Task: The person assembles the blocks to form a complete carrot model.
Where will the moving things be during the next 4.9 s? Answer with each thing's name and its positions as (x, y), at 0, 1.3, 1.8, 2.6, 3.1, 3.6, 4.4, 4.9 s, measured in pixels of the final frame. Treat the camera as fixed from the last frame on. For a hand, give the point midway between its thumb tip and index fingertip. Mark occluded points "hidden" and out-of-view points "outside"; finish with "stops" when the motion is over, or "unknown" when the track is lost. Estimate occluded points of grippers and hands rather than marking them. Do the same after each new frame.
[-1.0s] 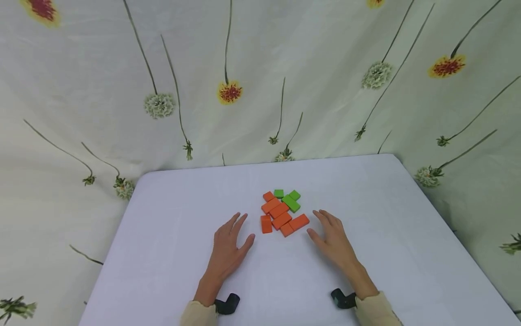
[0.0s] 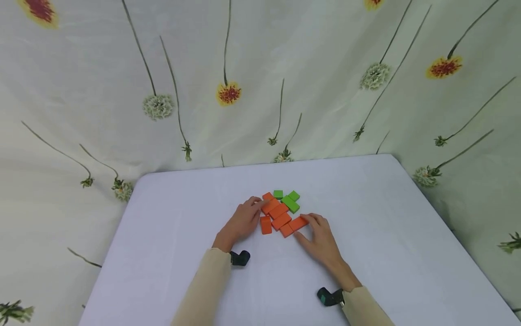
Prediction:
orange rectangular block: (269, 206) (257, 207) (250, 226) (252, 243) stops
orange rectangular block: (298, 223) (300, 224) (301, 222) (295, 227) (272, 243) (267, 245) stops
left hand: (255, 207) (248, 207) (240, 226) (242, 243) (243, 245) unknown
right hand: (288, 225) (287, 225) (289, 222) (285, 227) (263, 243) (259, 245) stops

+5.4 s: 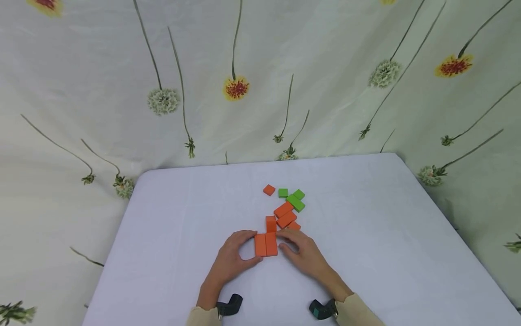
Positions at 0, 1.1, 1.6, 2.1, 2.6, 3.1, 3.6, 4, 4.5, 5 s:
orange rectangular block: (287, 219) (287, 219) (286, 220) (286, 224) (284, 230) (282, 238) (282, 244) stops
small orange square block: (295, 226) (308, 211) stops
right hand: (268, 240) (276, 222) (275, 220) (275, 223) (273, 230) (271, 238) (269, 243) (268, 243) (268, 243) (272, 235)

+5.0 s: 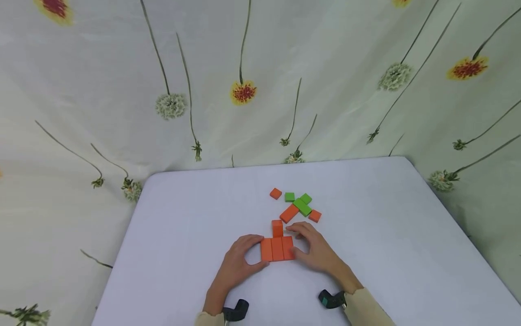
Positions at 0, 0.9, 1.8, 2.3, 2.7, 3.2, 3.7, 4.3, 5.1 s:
small orange square block: (315, 216) (315, 216) (315, 217) (315, 217) (309, 225) (294, 240) (279, 263) (274, 268) (275, 268)
right hand: (279, 239) (281, 227) (304, 216) (306, 217) (300, 226) (285, 242) (270, 263) (266, 269) (268, 261)

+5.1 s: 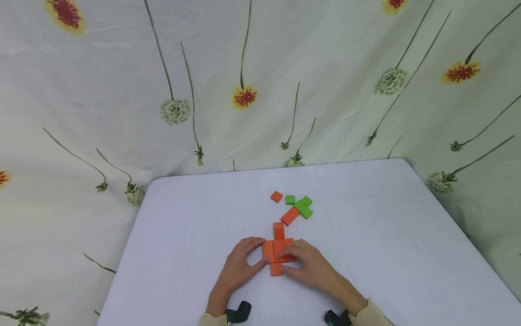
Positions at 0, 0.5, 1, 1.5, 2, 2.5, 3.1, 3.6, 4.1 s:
small orange square block: (276, 197) (276, 197) (276, 197) (276, 197) (276, 196) (277, 194) (280, 209) (282, 229) (286, 254)
right hand: (269, 263) (278, 228) (276, 208) (272, 197) (267, 197) (269, 195) (272, 209) (274, 230) (278, 254)

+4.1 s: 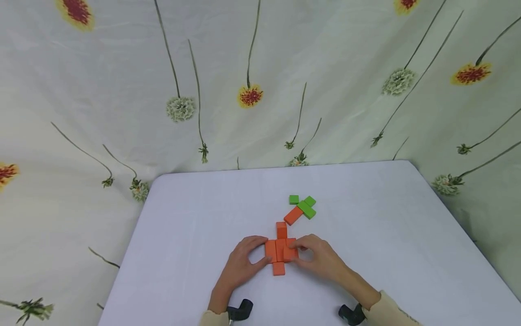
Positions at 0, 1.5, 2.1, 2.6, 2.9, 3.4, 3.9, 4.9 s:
orange rectangular block: (293, 216) (293, 216) (293, 216) (293, 216) (293, 216) (293, 216) (294, 216) (298, 233)
small orange square block: (289, 254) (291, 268) stops
right hand: (280, 254) (282, 264) (280, 233) (275, 228) (271, 231) (271, 228) (285, 215) (287, 234)

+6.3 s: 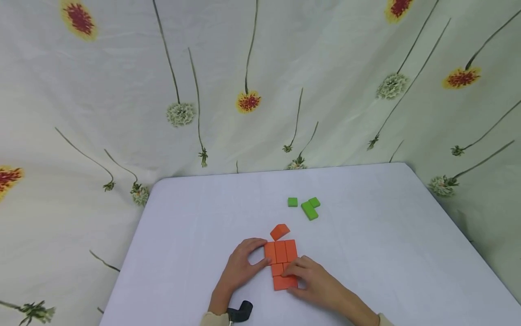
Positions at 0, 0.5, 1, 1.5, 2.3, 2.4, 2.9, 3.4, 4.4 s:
orange triangular block: (280, 232) (280, 232) (280, 232) (280, 232) (278, 232) (278, 232) (282, 231) (285, 228) (286, 245)
right hand: (276, 283) (275, 284) (274, 259) (277, 233) (271, 227) (271, 228) (275, 230) (275, 229) (277, 247)

